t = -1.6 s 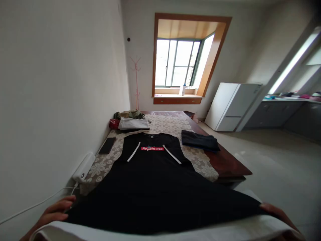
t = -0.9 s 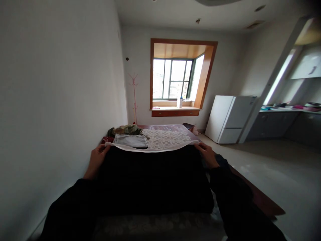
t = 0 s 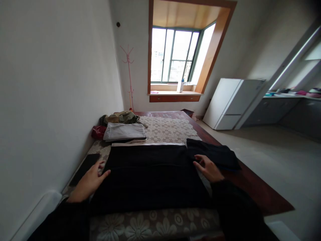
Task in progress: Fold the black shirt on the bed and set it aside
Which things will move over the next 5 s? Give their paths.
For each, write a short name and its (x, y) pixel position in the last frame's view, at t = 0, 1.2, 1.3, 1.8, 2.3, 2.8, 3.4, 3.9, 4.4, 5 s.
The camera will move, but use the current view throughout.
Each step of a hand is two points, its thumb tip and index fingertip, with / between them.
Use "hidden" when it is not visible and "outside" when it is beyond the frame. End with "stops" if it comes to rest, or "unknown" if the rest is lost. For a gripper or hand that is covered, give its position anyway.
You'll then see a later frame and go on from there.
black shirt with white hem: (151, 177) (152, 206) outside outside (147, 184) (149, 188) stops
right hand: (195, 162)/(195, 157) (235, 230)/(226, 217) outside/(233, 230) (232, 198)/(227, 191) (187, 155)/(186, 154) (149, 173)/(148, 161) (150, 172)/(150, 161) (150, 172)/(150, 161) (165, 168)/(166, 158) (178, 165)/(178, 157)

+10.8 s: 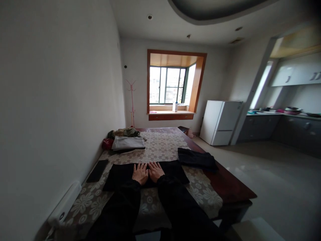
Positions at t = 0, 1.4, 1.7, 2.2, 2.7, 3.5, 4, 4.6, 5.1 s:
left hand: (147, 171)/(147, 164) (146, 171)/(145, 164) (135, 169)/(134, 163) (132, 169)/(130, 163) (133, 170)/(130, 163) (133, 170)/(129, 163) (115, 175)/(111, 171) (119, 170)/(115, 172) (117, 165)/(113, 162)
right hand: (149, 170)/(148, 164) (150, 170)/(150, 163) (161, 167)/(162, 161) (166, 167)/(167, 161) stops

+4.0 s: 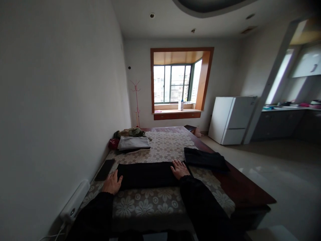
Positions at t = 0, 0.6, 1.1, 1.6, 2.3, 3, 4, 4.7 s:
left hand: (121, 175)/(117, 170) (124, 169)/(120, 171) (123, 164)/(119, 162) (124, 166)/(119, 162) (123, 172)/(117, 173) (124, 168)/(120, 169) (121, 171)/(117, 164) (135, 150)/(132, 143)

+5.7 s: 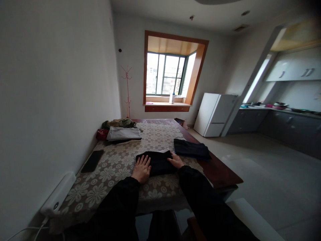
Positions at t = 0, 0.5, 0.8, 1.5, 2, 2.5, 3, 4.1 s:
black shirt with white hem: (157, 163) (157, 164) (157, 164) (157, 163) (158, 163) (156, 162) (168, 142) (190, 147)
left hand: (150, 168)/(151, 159) (150, 168)/(151, 159) (151, 168)/(151, 159) (151, 168)/(151, 159) (150, 168)/(151, 159) (147, 166)/(148, 159) (145, 163)/(145, 156) (147, 167)/(148, 161)

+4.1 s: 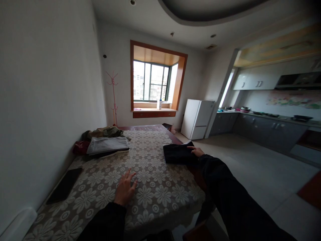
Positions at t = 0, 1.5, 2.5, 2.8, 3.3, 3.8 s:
left hand: (135, 181)/(136, 175) (136, 183)/(138, 179) (136, 185)/(138, 177) (136, 185)/(138, 177) (138, 185)/(139, 177) (129, 169)/(131, 169)
right hand: (192, 153)/(187, 148) (164, 163)/(164, 151) (161, 150)/(164, 144) (174, 152)/(177, 148) (173, 153)/(178, 149) (168, 151)/(171, 147)

